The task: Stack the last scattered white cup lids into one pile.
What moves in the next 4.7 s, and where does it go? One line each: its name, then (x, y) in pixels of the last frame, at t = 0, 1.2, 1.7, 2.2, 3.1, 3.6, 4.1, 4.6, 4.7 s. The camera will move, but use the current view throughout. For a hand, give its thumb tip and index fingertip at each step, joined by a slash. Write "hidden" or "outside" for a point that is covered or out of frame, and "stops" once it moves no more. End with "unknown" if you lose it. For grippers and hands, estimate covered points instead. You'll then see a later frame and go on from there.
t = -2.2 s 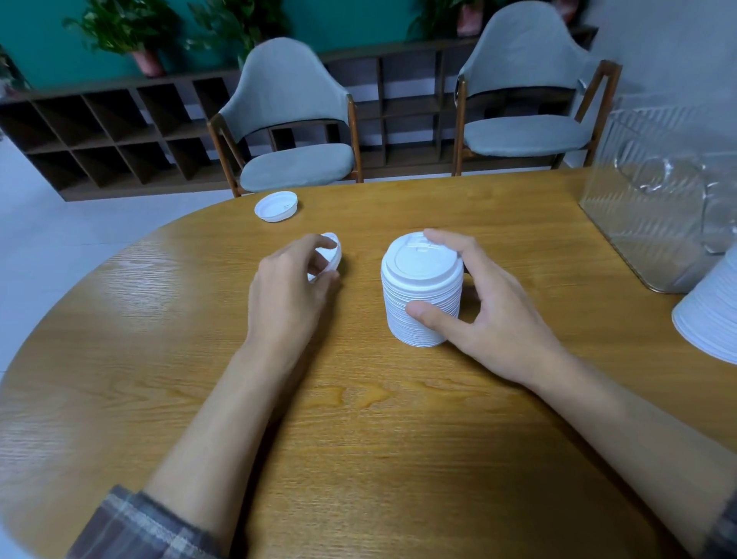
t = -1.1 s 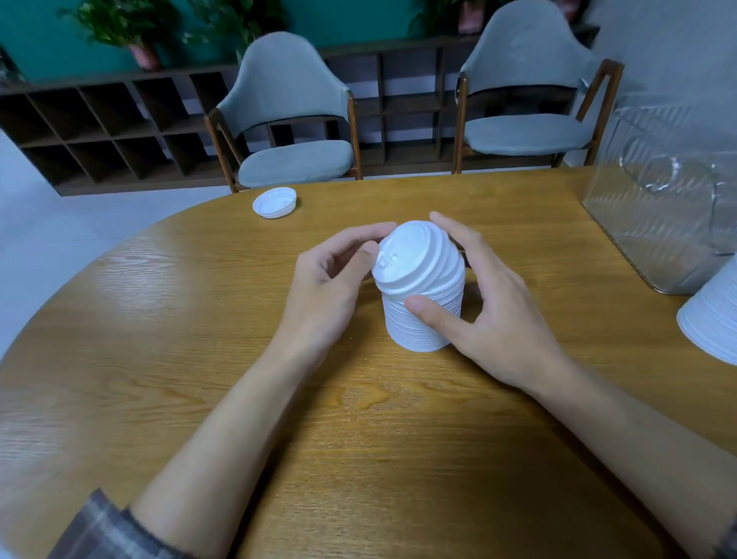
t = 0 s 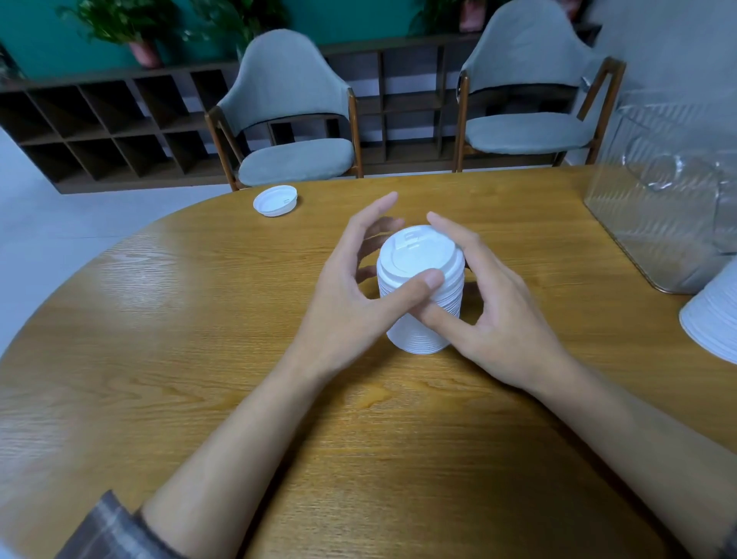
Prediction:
white cup lid: (275, 201) (275, 201) (275, 201) (296, 208) (391, 215) (424, 243) stops
left hand: (428, 277)/(393, 203) (329, 246)/(331, 224) (317, 220)/(305, 209) (302, 232)/(305, 228) (355, 219)/(359, 199) (389, 236)/(398, 226) (433, 269)/(420, 228) (435, 286)/(416, 227) (432, 300)/(412, 232)
right hand: (413, 302)/(430, 219) (407, 318)/(428, 226) (410, 317)/(431, 228) (409, 318)/(428, 229) (414, 301)/(434, 235) (417, 302)/(447, 209) (417, 302)/(439, 224) (439, 295)/(458, 212) (447, 286)/(461, 203)

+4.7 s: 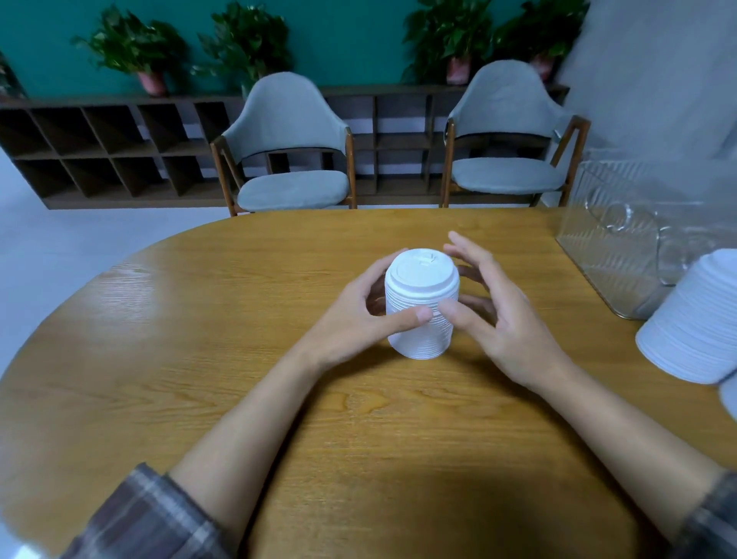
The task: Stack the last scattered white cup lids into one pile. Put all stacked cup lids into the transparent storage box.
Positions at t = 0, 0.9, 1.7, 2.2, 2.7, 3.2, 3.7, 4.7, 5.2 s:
stack of white cup lids: (420, 303) (415, 311) (402, 178) (497, 49) (667, 105) (629, 158) (610, 182) (635, 179) (635, 179)
stack of white cup lids: (694, 318) (694, 318) (694, 318) (694, 318) (694, 318) (694, 318) (694, 318) (694, 318) (659, 325)
left hand: (427, 316)/(409, 258) (431, 359)/(418, 316) (412, 220)/(396, 192) (498, 90)/(475, 89) (644, 150)/(630, 129) (631, 179)/(614, 171) (602, 140)/(596, 133) (661, 214)/(621, 208) (642, 352)/(644, 317)
right hand: (441, 303)/(453, 234) (392, 324)/(399, 268) (396, 201)/(403, 156) (485, 69)/(492, 37) (670, 111)/(675, 79) (619, 183)/(622, 154) (599, 206)/(600, 167) (712, 212)/outside (655, 291)/(700, 259)

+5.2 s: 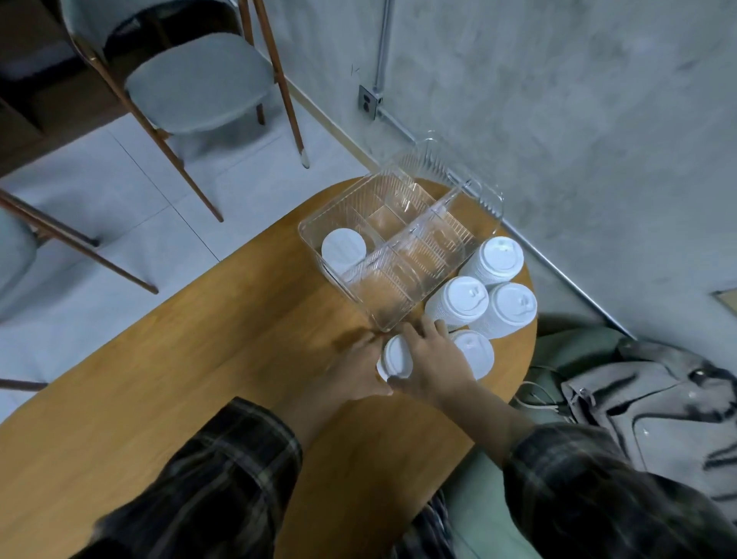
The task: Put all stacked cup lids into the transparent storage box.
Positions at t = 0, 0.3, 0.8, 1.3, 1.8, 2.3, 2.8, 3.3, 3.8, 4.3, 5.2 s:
stack of white cup lids: (396, 358) (394, 360) (397, 357) (413, 312) (399, 209) (386, 200) (383, 212) (391, 217) stops
stack of white cup lids: (472, 354) (472, 354) (472, 354) (472, 354) (472, 354) (472, 354) (472, 354) (472, 354) (460, 355) (450, 357) (461, 341)
left hand: (395, 394)/(388, 339) (389, 390)/(390, 341) (401, 393)/(392, 351) (410, 354)/(395, 318) (391, 239)/(385, 197) (371, 214)/(387, 163) (345, 221)/(353, 196) (400, 286)/(409, 265) (429, 376)/(436, 345) (438, 382)/(445, 337) (450, 368)/(447, 328)
right hand: (388, 385)/(400, 326) (382, 386)/(393, 329) (390, 391)/(396, 329) (410, 351)/(411, 273) (398, 235)/(402, 160) (390, 224)/(388, 166) (385, 238)/(388, 183) (404, 273)/(421, 225) (452, 377)/(470, 331) (442, 381)/(457, 328) (453, 372)/(469, 310)

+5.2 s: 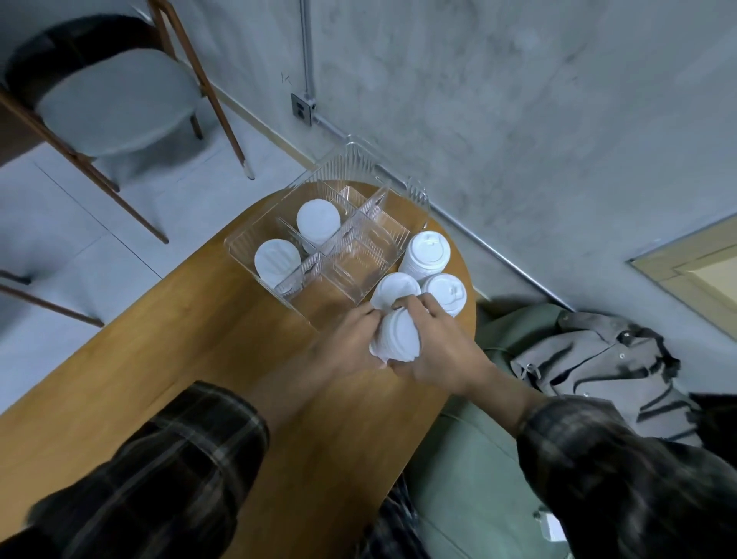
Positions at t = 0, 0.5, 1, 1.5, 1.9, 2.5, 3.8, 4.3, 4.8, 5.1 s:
stack of white cup lids: (396, 335) (392, 266) (366, 178) (349, 181) stops
stack of white cup lids: (395, 292) (395, 292) (395, 292) (395, 292) (395, 292) (395, 292) (384, 350) (392, 340) (400, 250) (400, 208)
left hand: (388, 363)/(383, 324) (390, 299)/(384, 250) (364, 182)/(354, 158) (336, 178)/(335, 151) (321, 185)/(328, 163) (344, 219)/(351, 204) (379, 375)/(377, 331) (395, 365)/(387, 321) (400, 286)/(392, 233) (404, 237)/(396, 183)
right hand: (386, 367)/(395, 304) (384, 294)/(391, 228) (366, 194)/(369, 132) (348, 192)/(351, 143) (348, 203)/(346, 148) (365, 242)/(374, 200) (373, 376)/(382, 324) (382, 365)/(388, 310) (393, 278)/(401, 219) (397, 232)/(400, 178)

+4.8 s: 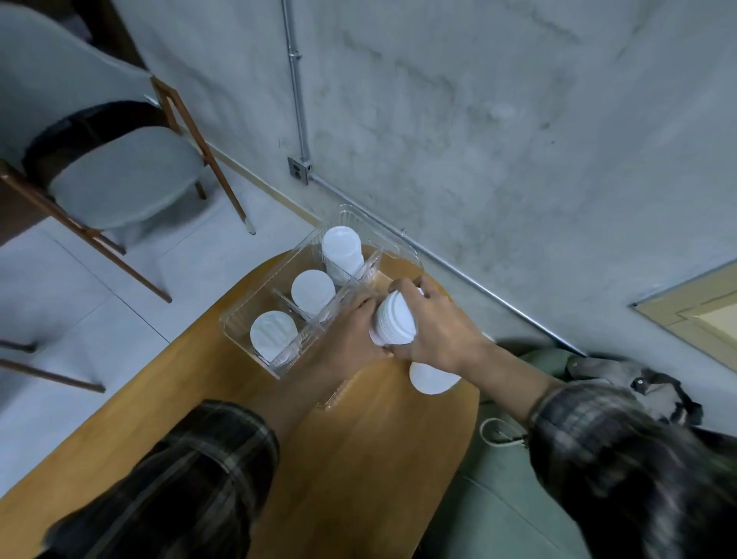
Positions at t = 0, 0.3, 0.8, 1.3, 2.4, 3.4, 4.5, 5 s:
stack of white cup lids: (395, 319) (393, 275) (383, 273) stops
stack of white cup lids: (434, 376) (434, 376) (434, 376) (434, 376) (427, 377) (417, 388) (360, 313) (344, 322)
left hand: (398, 357)/(386, 302) (399, 304)/(388, 251) (370, 271)/(372, 247) (362, 267)/(364, 252) (399, 393)/(405, 381) (418, 415)/(412, 373) (355, 322)/(348, 285) (322, 313)/(319, 293)
right hand: (389, 354)/(393, 293) (391, 302)/(390, 249) (388, 293)/(378, 241) (387, 303)/(377, 249) (422, 399)/(436, 344) (407, 421)/(415, 362) (353, 339)/(360, 281) (347, 343)/(345, 288)

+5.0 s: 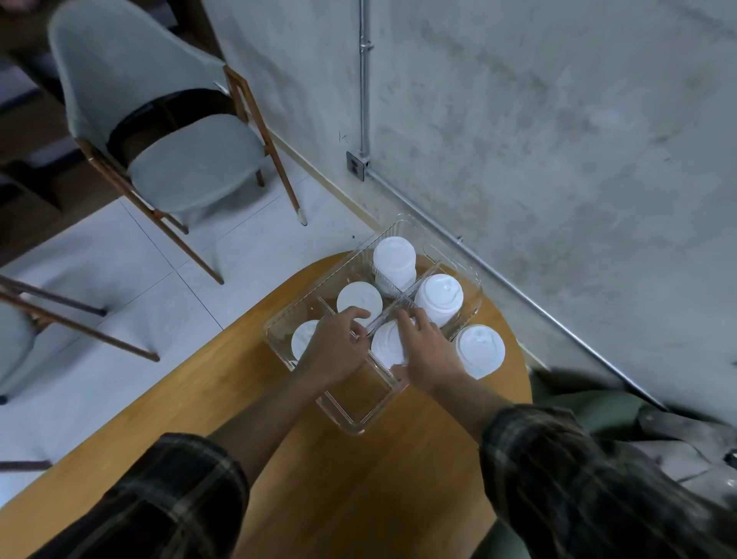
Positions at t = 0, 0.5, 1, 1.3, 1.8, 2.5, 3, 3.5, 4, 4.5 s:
stack of white cup lids: (478, 350) (478, 350) (465, 359) (466, 370) (470, 375) (473, 390) (375, 384) (351, 382) (342, 385) (336, 387)
left hand: (368, 335)/(366, 311) (365, 351)/(365, 326) (427, 381)/(436, 363) (442, 397)/(447, 380) (467, 402)/(456, 357) (469, 420)/(458, 369) (381, 421)/(366, 351) (354, 409)/(354, 343) (324, 381)/(328, 339) (292, 380)/(298, 341)
right hand: (390, 368)/(394, 307) (395, 371)/(407, 306) (458, 375)/(474, 316) (463, 394)/(473, 340) (462, 401)/(470, 345) (461, 424)/(474, 364) (356, 431)/(377, 353) (342, 420)/(351, 348) (338, 419)/(335, 343) (341, 416)/(330, 350)

